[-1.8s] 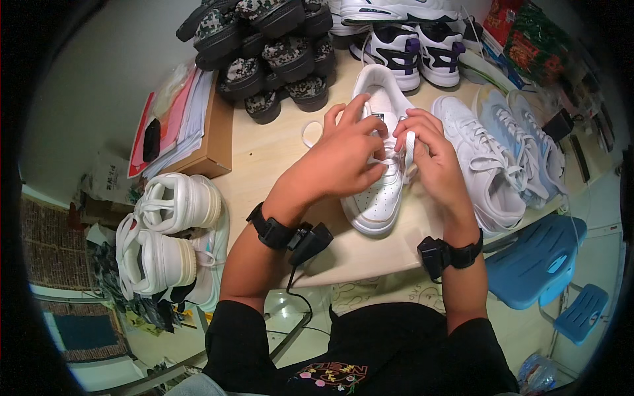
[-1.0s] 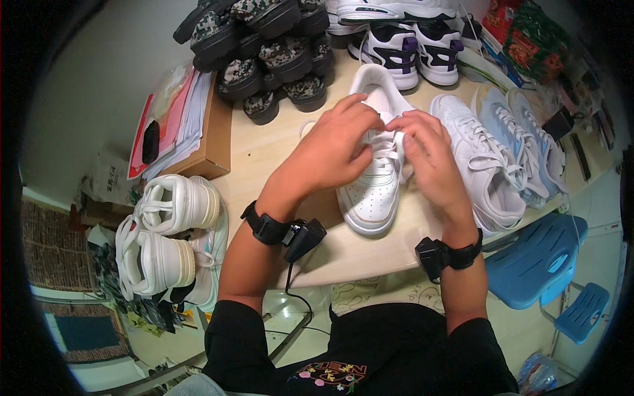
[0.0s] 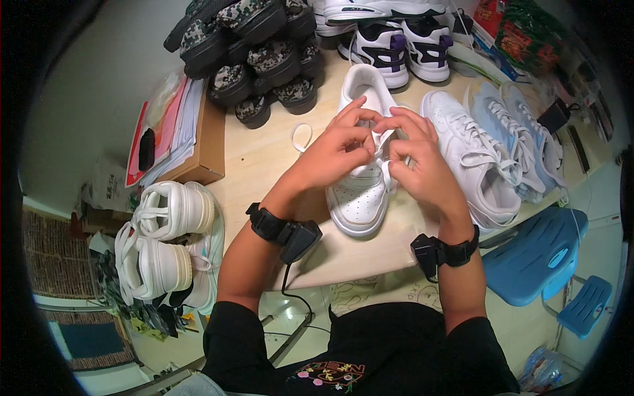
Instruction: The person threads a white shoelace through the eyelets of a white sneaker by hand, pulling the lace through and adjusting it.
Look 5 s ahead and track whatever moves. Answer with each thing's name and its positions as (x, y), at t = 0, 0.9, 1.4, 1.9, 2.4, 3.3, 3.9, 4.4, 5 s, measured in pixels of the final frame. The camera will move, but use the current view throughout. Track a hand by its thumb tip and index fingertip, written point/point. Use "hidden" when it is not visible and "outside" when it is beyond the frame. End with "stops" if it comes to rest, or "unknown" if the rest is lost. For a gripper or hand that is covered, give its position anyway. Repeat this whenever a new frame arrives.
white shoelace: (381, 153) (381, 146) (388, 170) (320, 174) (299, 172) (307, 184) (292, 202) (289, 196) (335, 203)
left hand: (368, 157)/(367, 157) (378, 63)/(371, 48) (379, 180)/(386, 162) (296, 172)/(290, 144) (218, 124)/(249, 140) (253, 130)/(258, 121) (230, 110)/(260, 102) (250, 108)/(281, 96) (335, 218)/(348, 186)
right hand: (391, 164)/(398, 165) (400, 153)/(397, 152) (398, 182)/(388, 173) (369, 182)/(358, 160) (383, 203)/(380, 205) (367, 219)/(363, 219) (323, 239)/(318, 226) (307, 236)/(296, 235) (341, 218)/(334, 227)

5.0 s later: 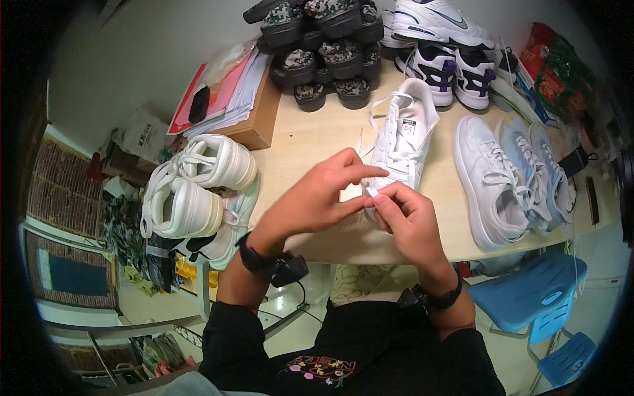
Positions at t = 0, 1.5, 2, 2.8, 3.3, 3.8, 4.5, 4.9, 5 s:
white shoelace: (371, 186) (361, 151) (381, 158) (378, 155) (389, 157) (394, 156) (399, 156) (412, 145) (403, 152)
left hand: (368, 200)/(385, 175) (379, 134)/(381, 136) (393, 150)/(387, 151) (394, 145)/(387, 151) (399, 152)/(387, 141) (397, 153)/(388, 142) (401, 155)/(391, 142) (397, 156)/(391, 144) (395, 157)/(390, 145)
right hand: (375, 200)/(366, 207) (409, 139)/(407, 133) (408, 154)/(405, 145) (403, 155)/(404, 149) (406, 148)/(407, 145) (417, 142)/(414, 126) (417, 144)/(417, 135) (467, 118)/(467, 120) (460, 119)/(464, 115)

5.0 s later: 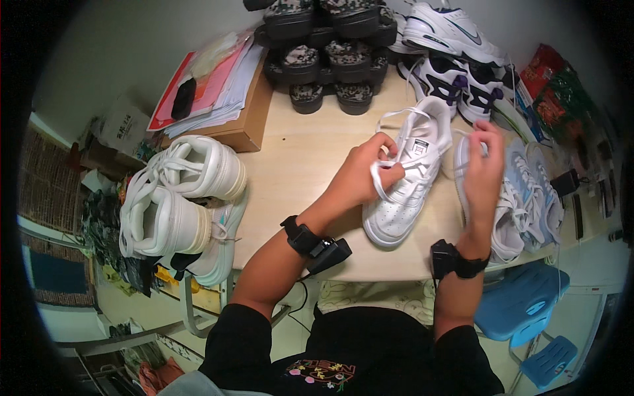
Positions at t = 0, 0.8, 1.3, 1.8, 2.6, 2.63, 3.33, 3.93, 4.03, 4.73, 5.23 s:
white shoelace: (406, 166) (404, 168) (412, 168) (404, 173) (403, 170) (402, 170) (401, 169) (404, 169) (407, 164) (420, 162) (390, 162)
left hand: (398, 171)/(393, 158) (390, 174)/(390, 157) (393, 175)/(393, 160) (390, 174)/(392, 156) (390, 169)/(397, 151) (390, 169)/(397, 151) (389, 167)/(394, 150) (390, 167)/(396, 150) (393, 168)/(398, 152) (397, 177)/(394, 148) (371, 195)/(374, 147)
right hand: (468, 138)/(471, 134) (437, 146)/(443, 138) (438, 144)/(445, 147) (417, 161)/(426, 165) (420, 157)/(432, 163) (412, 162)/(428, 164) (414, 163)/(418, 158) (411, 170)/(409, 164) (417, 164)/(415, 160) (427, 135)/(423, 132) (412, 158)/(403, 150)

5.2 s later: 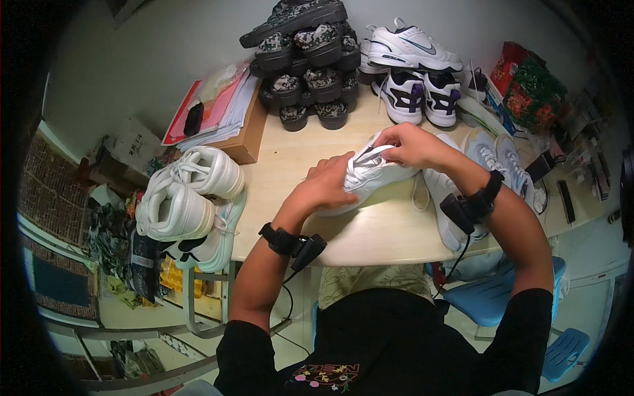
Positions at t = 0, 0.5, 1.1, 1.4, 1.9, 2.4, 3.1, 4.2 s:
white low-top sneaker: (371, 173) (366, 178) (361, 179) (360, 180) (365, 179) (371, 174) (372, 177) (359, 175)
left hand: (351, 195)/(351, 154) (423, 285)/(426, 271) (456, 283)/(449, 276) (458, 312)/(451, 306) (472, 239)/(459, 271) (362, 188)/(351, 161) (358, 201)/(353, 161) (387, 195)/(383, 200)
right hand: (381, 159)/(375, 154) (392, 141)/(391, 151) (386, 137)/(387, 146) (383, 138)/(387, 147) (420, 139)/(416, 140) (387, 169)/(373, 163) (379, 173)/(391, 166) (393, 150)/(399, 146)

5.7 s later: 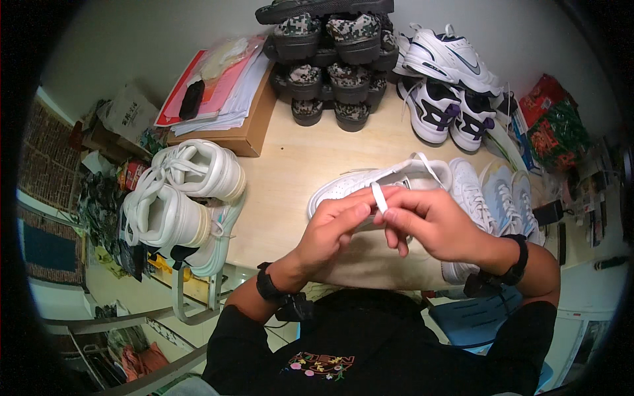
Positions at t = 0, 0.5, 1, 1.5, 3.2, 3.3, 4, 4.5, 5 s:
white shoelace: (378, 197) (368, 170) (372, 175) (381, 218) (381, 198) (382, 198) (385, 200) (395, 195) (389, 190)
left hand: (367, 206)/(394, 197) (312, 169)/(374, 120) (318, 122)/(329, 122) (392, 234)/(391, 234) (383, 213)/(376, 208) (383, 213)/(375, 208) (390, 212)/(382, 203) (389, 211)/(386, 202) (373, 224)/(370, 176)
right hand: (385, 214)/(379, 227) (405, 206)/(394, 219) (421, 233)/(414, 240) (393, 243)/(398, 241) (399, 204)/(398, 197) (399, 203)/(398, 197) (395, 203)/(385, 199) (433, 174)/(428, 173) (438, 171)/(422, 158)

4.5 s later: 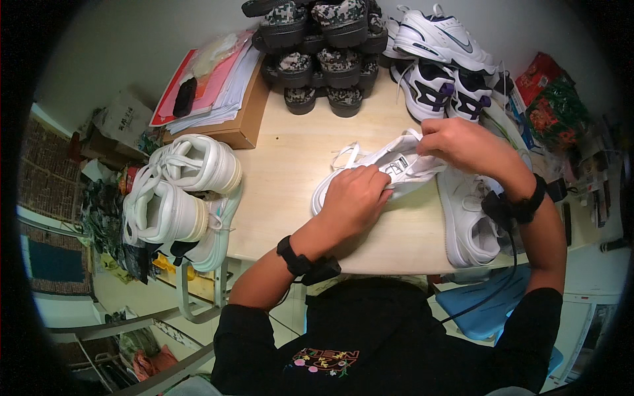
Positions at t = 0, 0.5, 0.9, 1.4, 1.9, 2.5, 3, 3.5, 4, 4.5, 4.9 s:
white low-top sneaker: (377, 175) (379, 176) (368, 183) (375, 182) (374, 181) (375, 183) (372, 179) (370, 175) (364, 180) (368, 181) (368, 190)
white shoelace: (395, 178) (389, 173) (367, 180) (381, 182) (389, 179) (384, 183) (383, 184) (371, 180) (373, 178) (373, 178) (383, 176)
left hand: (390, 194)/(387, 186) (375, 209)/(369, 160) (362, 209)/(332, 143) (359, 208)/(351, 146) (364, 210)/(361, 151) (377, 194)/(372, 183) (387, 199)/(381, 179) (377, 204)/(358, 156) (378, 207)/(355, 160) (374, 198)/(366, 153) (380, 179)/(387, 163)
right hand: (434, 155)/(428, 154) (438, 151)/(421, 139) (421, 176)/(420, 171) (437, 165)/(418, 150) (446, 155)/(446, 149) (403, 185)/(396, 179) (407, 187)/(402, 182) (416, 170)/(415, 162) (395, 164)/(390, 136) (399, 159)/(387, 139) (399, 164)/(386, 142)

